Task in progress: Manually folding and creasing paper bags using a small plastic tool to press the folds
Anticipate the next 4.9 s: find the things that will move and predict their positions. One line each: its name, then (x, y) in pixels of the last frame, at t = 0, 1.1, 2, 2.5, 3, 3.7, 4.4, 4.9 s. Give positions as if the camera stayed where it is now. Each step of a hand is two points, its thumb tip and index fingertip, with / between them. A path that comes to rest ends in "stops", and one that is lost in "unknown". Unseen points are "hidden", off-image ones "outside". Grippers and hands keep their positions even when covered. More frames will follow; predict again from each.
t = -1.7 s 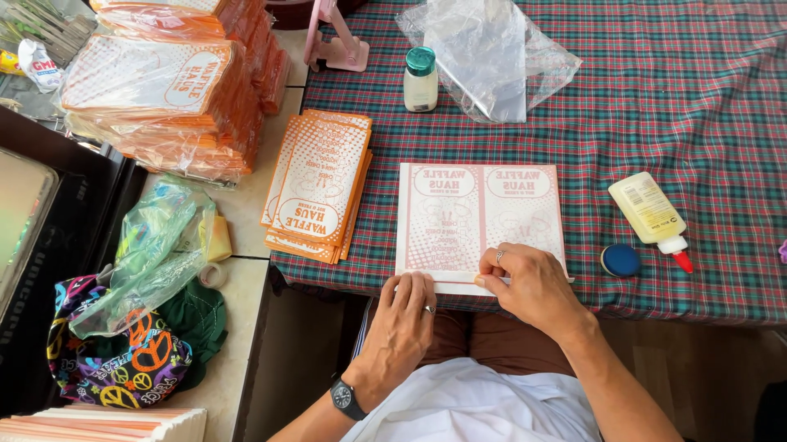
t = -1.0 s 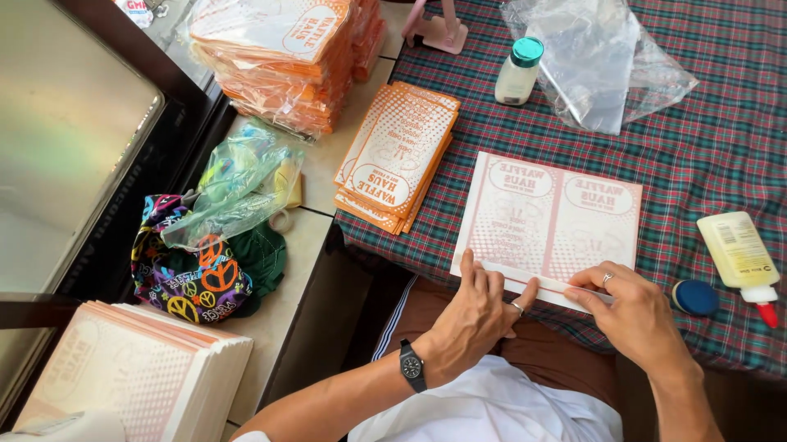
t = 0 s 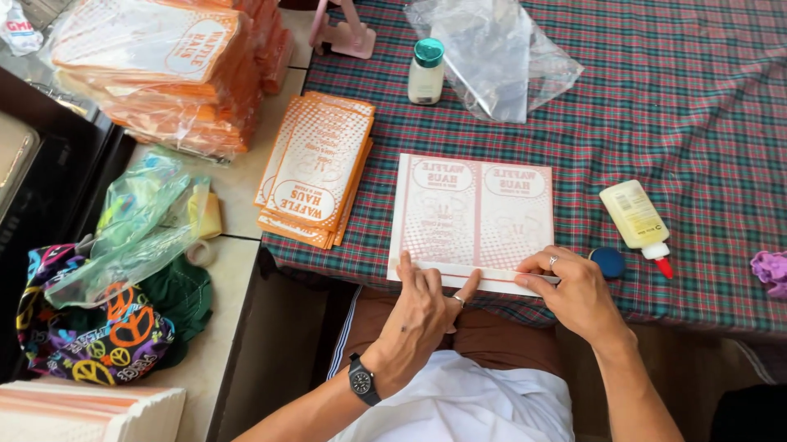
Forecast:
round blue plastic cap: (606, 263) hidden (509, 288) (454, 271) (428, 268) (425, 256) hidden hidden
left hand: (457, 326)/(482, 270) (447, 302)/(488, 272) (460, 325)/(488, 271) (445, 310)/(435, 264) (449, 310)/(442, 266) (427, 278)/(429, 262) (380, 257)/(372, 240) (372, 252)/(366, 238)
right hand: (515, 279)/(521, 274) (580, 273)/(565, 262) (490, 292)/(495, 277) (442, 286)/(450, 255) (433, 292)/(446, 250) (465, 282)/(462, 274) stops

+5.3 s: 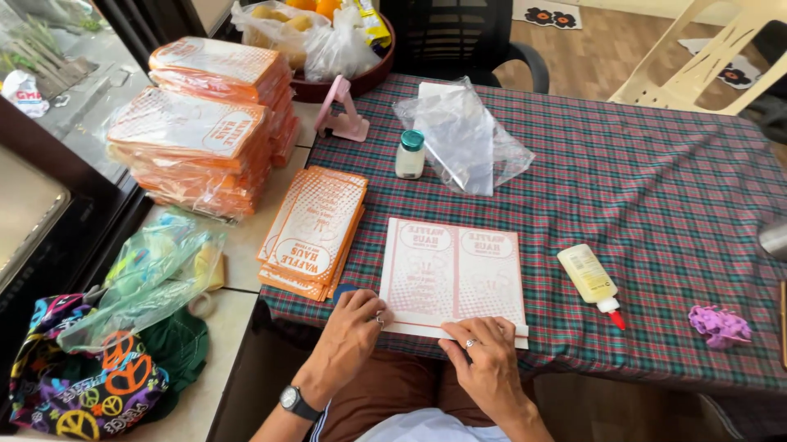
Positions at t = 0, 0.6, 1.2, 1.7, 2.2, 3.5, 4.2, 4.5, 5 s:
orange and white Waffle Haus paper bag sheet: (454, 277) (455, 278) (452, 277) (444, 268) stops
left hand: (387, 318)/(390, 321) (395, 310)/(383, 322) (394, 309)/(410, 297) (449, 322)/(443, 335) (446, 332)/(443, 348) (478, 326)/(472, 324) (476, 324)/(471, 304) (452, 326)/(445, 311) (407, 318)/(392, 318)
right hand: (440, 340)/(442, 327) (422, 330)/(426, 312) (469, 314)/(469, 310) (501, 324)/(496, 315) (496, 333)/(501, 331) (499, 326)/(504, 333) (510, 338)/(495, 335) (498, 348)/(489, 337) (471, 352)/(468, 327)

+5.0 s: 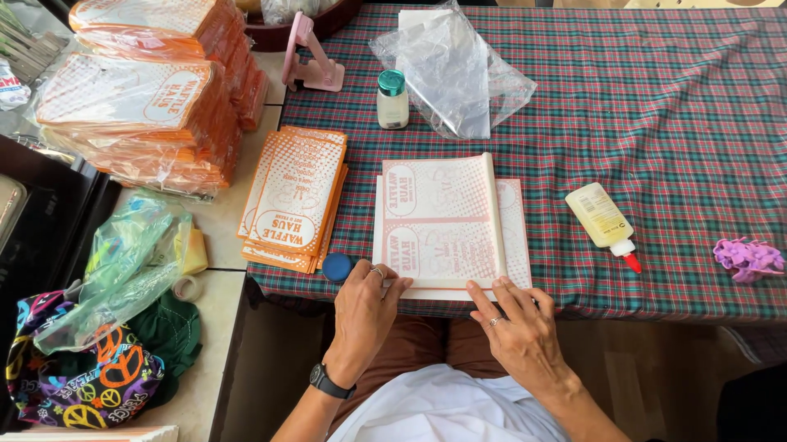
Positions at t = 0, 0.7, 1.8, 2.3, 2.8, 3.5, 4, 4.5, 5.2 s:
round blue plastic cap: (337, 266) (337, 266) hidden hidden hidden hidden (458, 289) (541, 287) (536, 276)
orange and white Waffle Haus paper bag sheet: (440, 221) (439, 222) (441, 223) (441, 222) (439, 222) (437, 221) (438, 225) (441, 223) (423, 230)
left hand: (405, 280)/(390, 282) (388, 278)/(390, 279) (424, 298)/(425, 275) (429, 294)/(424, 274) (432, 293)/(437, 276) (367, 285)/(366, 269) (454, 308)/(445, 280) (444, 308)/(437, 282) (458, 324)/(477, 301)
right hand: (475, 310)/(470, 285) (478, 308)/(471, 285) (490, 309)/(459, 290) (502, 313)/(464, 287) (527, 313)/(503, 275) (528, 310)/(495, 275) (460, 313)/(464, 287) (529, 290)/(545, 290) (522, 274)/(529, 262)

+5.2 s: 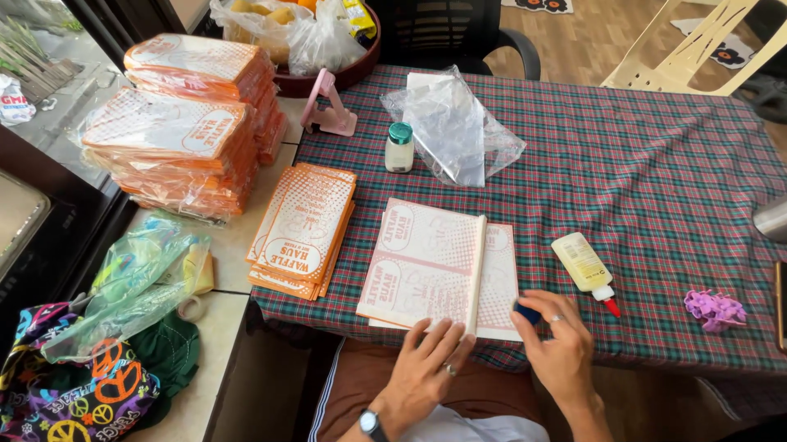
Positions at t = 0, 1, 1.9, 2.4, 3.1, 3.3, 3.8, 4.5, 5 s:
round blue plastic cap: (528, 312) (498, 205) stops
orange and white Waffle Haus paper bag sheet: (424, 266) (412, 273) (416, 331) (434, 340) (424, 347) (427, 349) (430, 347) (449, 267) (448, 269)
left hand: (453, 358)/(472, 337) (452, 320)/(459, 315) (457, 317)/(459, 285) (459, 318)/(463, 312) (440, 305)/(430, 302) (442, 314)/(433, 302) (448, 309)/(409, 327) (421, 316)/(424, 322) (424, 323)/(423, 324)
right hand: (513, 313)/(520, 301) (494, 240)/(492, 267) (475, 326)/(472, 311) (479, 340)/(474, 316) (488, 355)/(490, 351) (492, 357)/(496, 350) (494, 351)/(493, 333) (482, 320)/(469, 319) (477, 320)/(472, 325)

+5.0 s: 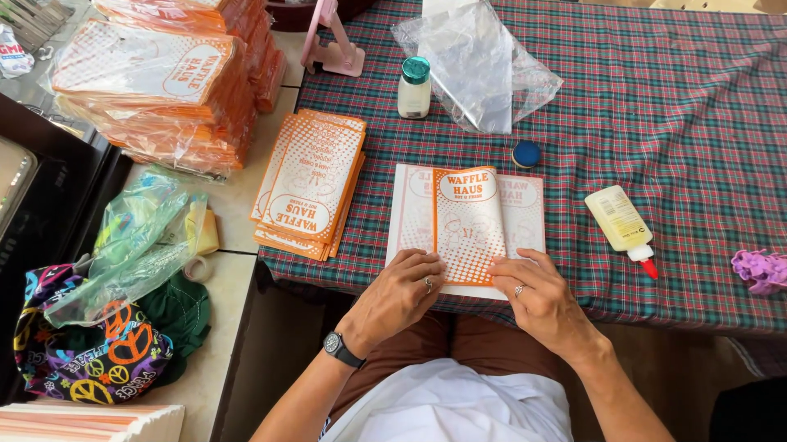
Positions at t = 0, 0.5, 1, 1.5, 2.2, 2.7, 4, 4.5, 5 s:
round blue plastic cap: (525, 153) (525, 153) (503, 240) (507, 280) (494, 199) (487, 214) (599, 268) stops
orange and white Waffle Haus paper bag sheet: (469, 227) (470, 223) (470, 225) (466, 226) (472, 228) (469, 225) (430, 259) (312, 175) (309, 177)
thin stack of unfolded printed sheets: (414, 221) (414, 221) (414, 221) (414, 221) (414, 221) (414, 221) (414, 221) (414, 221) (471, 234)
left hand: (442, 285)/(441, 286) (448, 278)/(445, 280) (447, 274)/(454, 265) (438, 279)/(464, 275) (439, 274)/(453, 237) (440, 269)/(449, 243) (402, 263)/(415, 256) (347, 157)/(337, 135) (416, 231)/(395, 234)
right hand: (499, 282)/(493, 287) (522, 206)/(521, 205) (486, 249)/(493, 230) (495, 282)/(505, 262) (480, 202)/(485, 189) (471, 222)/(481, 203) (582, 276)/(598, 249) (523, 304)/(526, 281) (528, 268)/(557, 236)

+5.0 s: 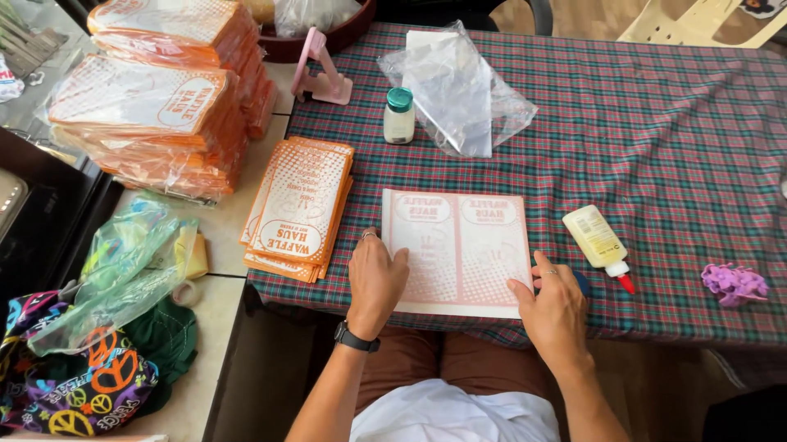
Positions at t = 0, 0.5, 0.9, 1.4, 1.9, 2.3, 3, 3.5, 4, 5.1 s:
thin stack of unfolded printed sheets: (456, 253) (487, 245) (469, 244) (476, 248) (474, 249) (477, 247) (466, 245) (459, 254) stops
left hand: (404, 251)/(384, 254) (394, 246)/(397, 245) (417, 251)/(409, 251) (425, 256)/(409, 235) (430, 263)/(417, 236) (431, 260)/(415, 231) (425, 255)/(370, 210) (435, 309)/(448, 307) (447, 307)/(447, 312) (391, 310)/(385, 305)
right hand: (513, 284)/(538, 253) (526, 262)/(559, 224) (507, 267)/(518, 259) (504, 269)/(526, 240) (500, 271)/(521, 249) (499, 269)/(515, 251) (520, 283)/(527, 266) (514, 290)/(518, 273) (464, 317)/(471, 306) (460, 312)/(463, 316)

